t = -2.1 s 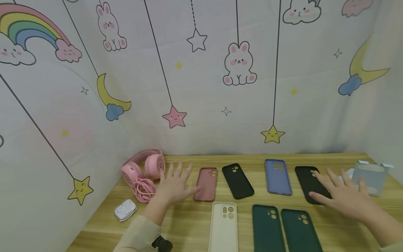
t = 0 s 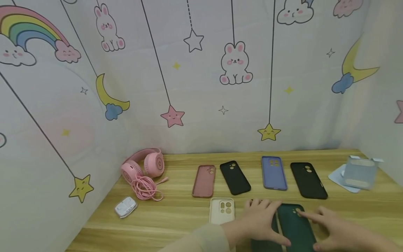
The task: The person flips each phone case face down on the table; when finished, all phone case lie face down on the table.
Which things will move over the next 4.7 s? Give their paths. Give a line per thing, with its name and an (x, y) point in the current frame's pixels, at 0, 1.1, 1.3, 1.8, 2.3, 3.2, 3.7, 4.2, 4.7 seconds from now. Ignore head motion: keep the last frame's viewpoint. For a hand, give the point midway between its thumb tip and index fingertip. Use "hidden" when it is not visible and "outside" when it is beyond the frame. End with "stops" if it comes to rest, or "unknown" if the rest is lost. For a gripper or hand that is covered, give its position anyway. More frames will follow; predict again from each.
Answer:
dark green phone case: (297, 228) (301, 227) (303, 226) (305, 226) (307, 226) (312, 226) (315, 226) (312, 227) (310, 226)
left hand: (282, 217) (288, 225) (288, 223) (289, 219) (293, 218) (298, 220) (300, 228) (296, 228) (295, 227)
right hand: (299, 226) (305, 224) (304, 224) (306, 224) (304, 215) (305, 210) unknown

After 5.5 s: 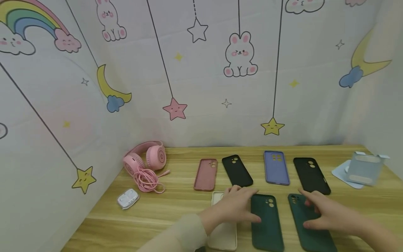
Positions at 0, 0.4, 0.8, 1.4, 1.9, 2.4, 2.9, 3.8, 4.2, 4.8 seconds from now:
dark green phone case: (267, 223) (267, 223) (267, 223) (266, 223) (266, 222) (267, 221) (270, 219) (275, 218) (272, 218) (267, 216)
left hand: (256, 204) (248, 206) (250, 208) (248, 209) (249, 209) (250, 206) (254, 203) (259, 204) stops
right hand: (295, 204) (274, 210) (269, 213) (266, 214) (267, 212) (268, 210) (265, 206) (263, 198) (262, 197) (259, 197)

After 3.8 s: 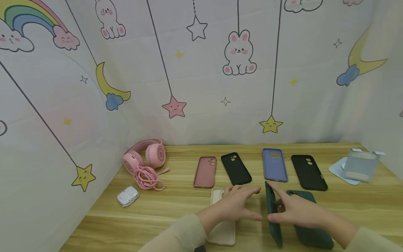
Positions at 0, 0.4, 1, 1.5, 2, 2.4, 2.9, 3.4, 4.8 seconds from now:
dark green phone case: (273, 213) (271, 214) (266, 212) (271, 213) (274, 213) (271, 215) (263, 215) stops
left hand: (258, 201) (258, 200) (257, 199) (257, 201) (259, 203) (257, 204) (253, 205) (250, 205) (218, 197)
right hand: (262, 194) (261, 194) (258, 193) (266, 195) (271, 197) (272, 200) (268, 206) (265, 207) (247, 204)

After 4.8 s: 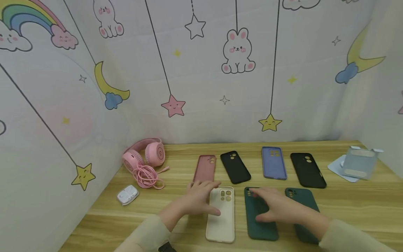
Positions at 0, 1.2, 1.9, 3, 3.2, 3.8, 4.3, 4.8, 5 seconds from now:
cream phone case: (220, 214) (221, 214) (223, 212) (224, 209) (223, 209) (224, 208) (227, 208) (232, 208) (233, 208)
left hand: (218, 195) (207, 205) (210, 200) (213, 193) (214, 192) (215, 190) (216, 195) (217, 199) (217, 199)
right hand: (247, 202) (225, 207) (224, 200) (217, 192) (215, 192) (215, 193) (222, 193) (229, 194) (232, 195)

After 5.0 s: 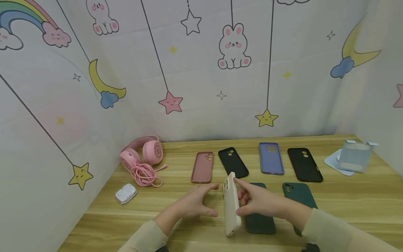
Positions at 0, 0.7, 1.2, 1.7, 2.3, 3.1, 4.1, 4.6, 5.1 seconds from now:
cream phone case: (232, 204) (228, 206) (220, 207) stops
left hand: (215, 196) (213, 197) (207, 196) (205, 199) (204, 198) (196, 177) (195, 170) stops
right hand: (230, 191) (232, 195) (225, 197) (223, 200) (221, 205) (211, 175) (204, 166) (204, 167) (204, 169)

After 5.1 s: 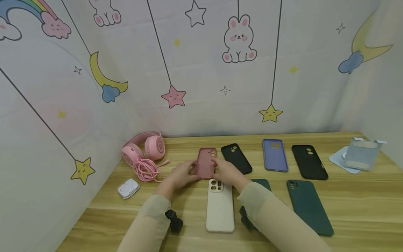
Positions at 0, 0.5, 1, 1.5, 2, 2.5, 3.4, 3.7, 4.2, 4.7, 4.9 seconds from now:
pink phone case: (206, 163) (206, 163) (204, 160) (207, 158) (211, 157) (215, 158) (207, 162) (203, 161) stops
left hand: (196, 167) (195, 166) (195, 161) (200, 159) (202, 158) (201, 164) (197, 162) (196, 162) (198, 160) (222, 162) (226, 164)
right hand: (207, 166) (208, 165) (205, 163) (203, 160) (206, 160) (216, 159) (210, 164) (221, 157) (242, 159) (243, 162) (243, 163)

